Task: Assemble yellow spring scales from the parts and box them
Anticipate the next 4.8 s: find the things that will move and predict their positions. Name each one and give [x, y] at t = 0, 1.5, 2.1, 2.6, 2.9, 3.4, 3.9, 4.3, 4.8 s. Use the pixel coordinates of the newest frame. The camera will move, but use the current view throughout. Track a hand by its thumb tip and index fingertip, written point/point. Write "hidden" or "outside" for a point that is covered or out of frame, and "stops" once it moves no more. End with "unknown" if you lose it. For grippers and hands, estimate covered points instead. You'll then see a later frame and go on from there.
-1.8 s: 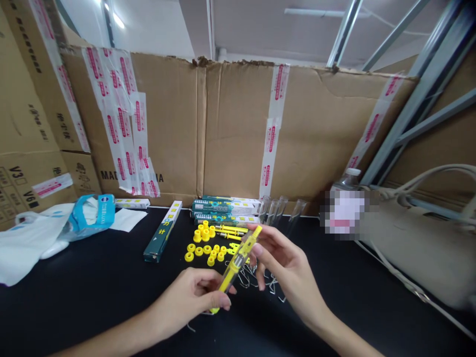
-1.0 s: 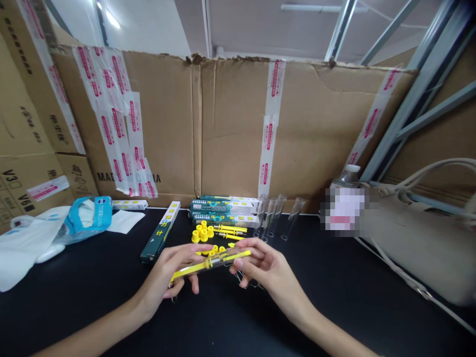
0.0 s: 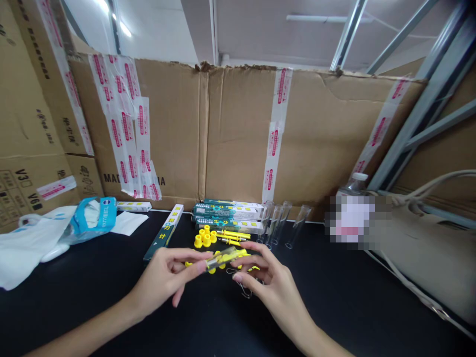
clear spring scale tube with yellow rod: [210, 264] [184, 242] [188, 246] [197, 254] [205, 262] [203, 269] [202, 269] [203, 273] [204, 273]
yellow tube end cap: hidden hidden hidden hidden [236, 254] [239, 261] [234, 260] [236, 263] [236, 264]
left hand: [208, 263]/[212, 260] [182, 230]/[192, 233] [189, 235]/[195, 238] [196, 250]/[199, 252] [200, 262]/[203, 264] [198, 275]/[205, 271] [197, 273]/[206, 270] [199, 276]/[210, 274] [205, 271]/[209, 269]
right hand: [233, 271]/[239, 247] [218, 283]/[207, 268] [214, 233]/[216, 225] [233, 233]/[236, 235] [242, 257]/[235, 250] [236, 265]/[231, 257] [236, 261]/[233, 248] [233, 268]/[234, 258] [233, 268]/[234, 259]

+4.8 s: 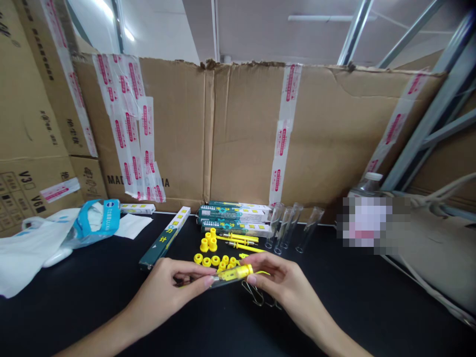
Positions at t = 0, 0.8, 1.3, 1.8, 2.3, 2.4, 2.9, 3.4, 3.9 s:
clear spring scale tube with yellow rod: [213, 281] [214, 287] [215, 291] [211, 283] [205, 261] [205, 261] [213, 276] [212, 280] [205, 260]
yellow tube end cap: [246, 271] [244, 278] [240, 285] [246, 269] [232, 242] [233, 242] [244, 265] [244, 271] [235, 246]
left hand: [213, 279]/[217, 275] [213, 286]/[217, 282] [215, 292]/[219, 286] [215, 275]/[217, 278] [204, 251]/[209, 253] [204, 253]/[209, 255] [212, 275]/[216, 271] [215, 277]/[218, 273] [206, 261]/[210, 254]
right hand: [244, 276]/[244, 265] [242, 277]/[241, 273] [237, 288]/[234, 280] [246, 277]/[240, 257] [250, 273]/[241, 262] [247, 278]/[235, 273] [247, 272]/[245, 251] [246, 275]/[242, 267] [245, 275]/[245, 248]

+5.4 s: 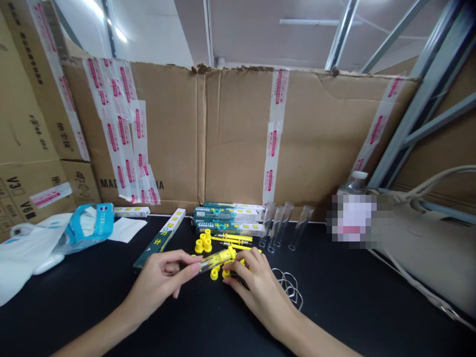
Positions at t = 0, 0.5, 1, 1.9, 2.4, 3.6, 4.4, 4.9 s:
clear spring scale tube with yellow rod: [202, 266] [205, 269] [207, 274] [207, 273] [209, 273] [211, 275] [217, 285] [223, 283]
yellow tube end cap: [230, 254] [231, 258] [234, 263] [235, 263] [237, 261] [237, 262] [243, 258] [249, 250]
yellow round adjusting nut: [226, 273] [242, 258] [241, 262] [241, 262] [243, 261] [245, 259] [251, 252] [254, 245]
left hand: [203, 265]/[201, 272] [204, 270]/[204, 271] [205, 276]/[203, 276] [205, 276]/[206, 274] [206, 274]/[205, 273] [208, 279]/[209, 273] [218, 321]/[220, 275] [212, 319]/[227, 268]
right hand: [229, 279]/[221, 274] [243, 258]/[239, 251] [240, 263]/[234, 258] [241, 264]/[238, 263] [245, 259]/[242, 256] [240, 268]/[233, 254] [248, 256]/[239, 246] [253, 246]/[243, 242]

